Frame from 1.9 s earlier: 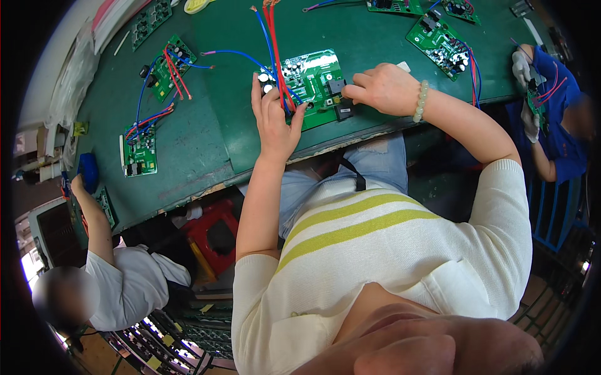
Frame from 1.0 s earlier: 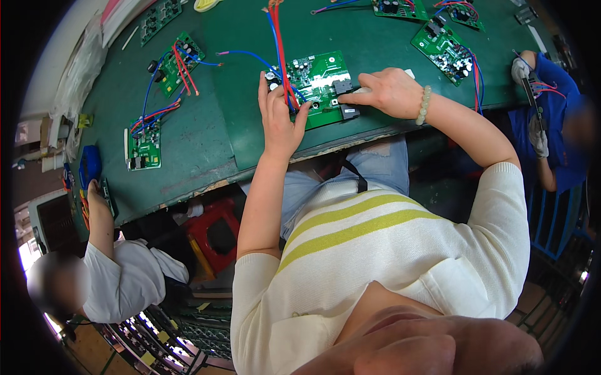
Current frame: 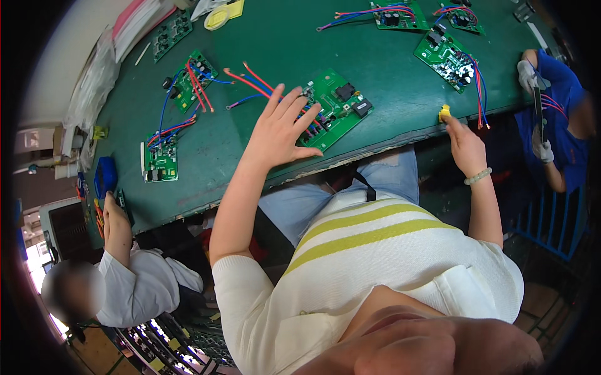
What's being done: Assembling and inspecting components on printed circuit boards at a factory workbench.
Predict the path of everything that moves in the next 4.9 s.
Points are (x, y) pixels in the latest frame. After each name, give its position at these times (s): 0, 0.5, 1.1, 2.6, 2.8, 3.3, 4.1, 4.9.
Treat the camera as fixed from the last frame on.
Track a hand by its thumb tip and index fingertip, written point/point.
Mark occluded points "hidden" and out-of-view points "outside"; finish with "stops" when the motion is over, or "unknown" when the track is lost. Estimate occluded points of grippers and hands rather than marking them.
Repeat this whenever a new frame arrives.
green circuit board with red and blue wires: (331, 111) (304, 99) (273, 120) (285, 139) stops
small white-handled tool with a dark blade: (419, 106) (434, 110) (340, 122) (341, 141) (339, 141) (334, 122) (326, 125) (325, 129)
left hand: (321, 148)/(318, 106) (262, 113)/(269, 113) (238, 120)/(259, 118) (271, 153)/(264, 141) (274, 154)/(269, 145) stops
right hand: (451, 129)/(447, 115) (434, 115)/(431, 103) (342, 125)/(336, 103) (342, 145)/(335, 130) (340, 146)/(331, 132) (337, 124)/(326, 111) (326, 129)/(320, 114) (326, 134)/(318, 118)

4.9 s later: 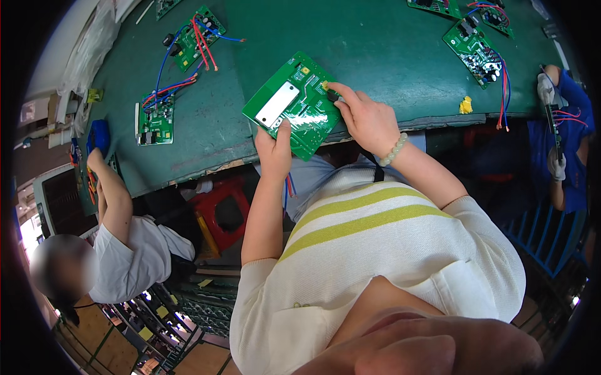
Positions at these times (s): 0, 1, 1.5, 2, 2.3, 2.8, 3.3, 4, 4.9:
small white-handled tool with a dark blade: (341, 99) (323, 85) (320, 82) (321, 81) (322, 82) (326, 75) (337, 81) (361, 112) (362, 110)
right hand: (342, 105)/(334, 88) (325, 86)/(315, 70) (322, 84)/(313, 70) (324, 83)/(314, 71) (323, 84)/(314, 71) (326, 74)/(315, 68) (336, 82)/(326, 74) (364, 113)/(355, 100) (364, 109)/(355, 99)

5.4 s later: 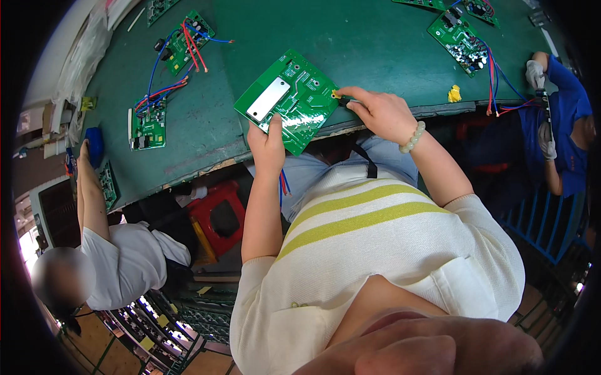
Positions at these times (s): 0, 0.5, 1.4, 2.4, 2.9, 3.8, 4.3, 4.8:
green circuit board with red and blue wires: (287, 101) (290, 101) (344, 82) (352, 99) outside (494, 40) (484, 10) (479, 19)
small white-handled tool with a dark blade: (351, 103) (357, 95) (458, 121) (309, 81) (532, 33) (520, 39) (516, 41) (367, 83)
left hand: (276, 115)/(270, 104) (277, 114)/(270, 103) (305, 105)/(335, 81) unknown
right hand: (353, 106)/(345, 96) (360, 98)/(348, 87) (446, 121)/(455, 100) (301, 99)/(312, 91) unknown

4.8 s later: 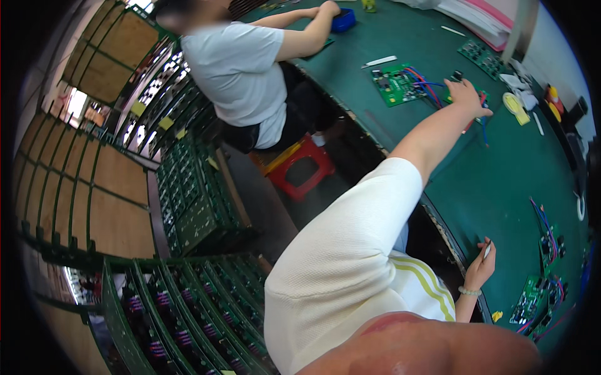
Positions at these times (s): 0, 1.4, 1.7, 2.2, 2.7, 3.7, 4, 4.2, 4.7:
green circuit board with red and blue wires: (467, 97) (467, 152) (461, 179) (462, 180) (463, 185) (465, 187) (462, 196) (462, 200) (470, 221)
small white-handled tool with a dark blade: (486, 251) (496, 262) (506, 269) (513, 275) (513, 276) (512, 277) (513, 276) (512, 278) (500, 271)
left hand: (490, 118)/(464, 79) (514, 169)/(511, 149) (510, 218)/(511, 186) (495, 231)/(493, 226) (497, 251)/(497, 247) (495, 237)/(506, 223) (487, 200)/(491, 193) (489, 200)/(488, 191) (485, 196)/(483, 189)
right hand: (489, 246)/(490, 239) (498, 250)/(499, 240) (507, 256)/(508, 247) (513, 261)/(514, 251) unknown

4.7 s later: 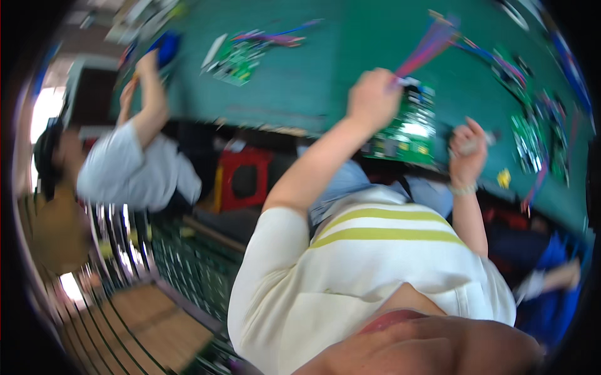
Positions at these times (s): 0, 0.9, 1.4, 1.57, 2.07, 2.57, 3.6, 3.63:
small white-handled tool with a dark blade: (477, 143) (442, 157) (446, 154) (445, 152) (448, 145) (432, 153) (463, 152) (469, 156)
left hand: (399, 87)/(393, 82) (405, 107)/(384, 96) (398, 112)/(388, 98) (395, 112)/(388, 99) (393, 111)/(391, 90) (395, 111)/(392, 91) (391, 110)/(382, 101) (391, 108)/(380, 100)
right hand: (483, 134)/(468, 119) (441, 162)/(447, 153) (444, 158)/(452, 142) (442, 155)/(449, 139) (447, 148)/(447, 133) (432, 158)/(427, 143) (463, 159)/(463, 140) (468, 164)/(469, 145)

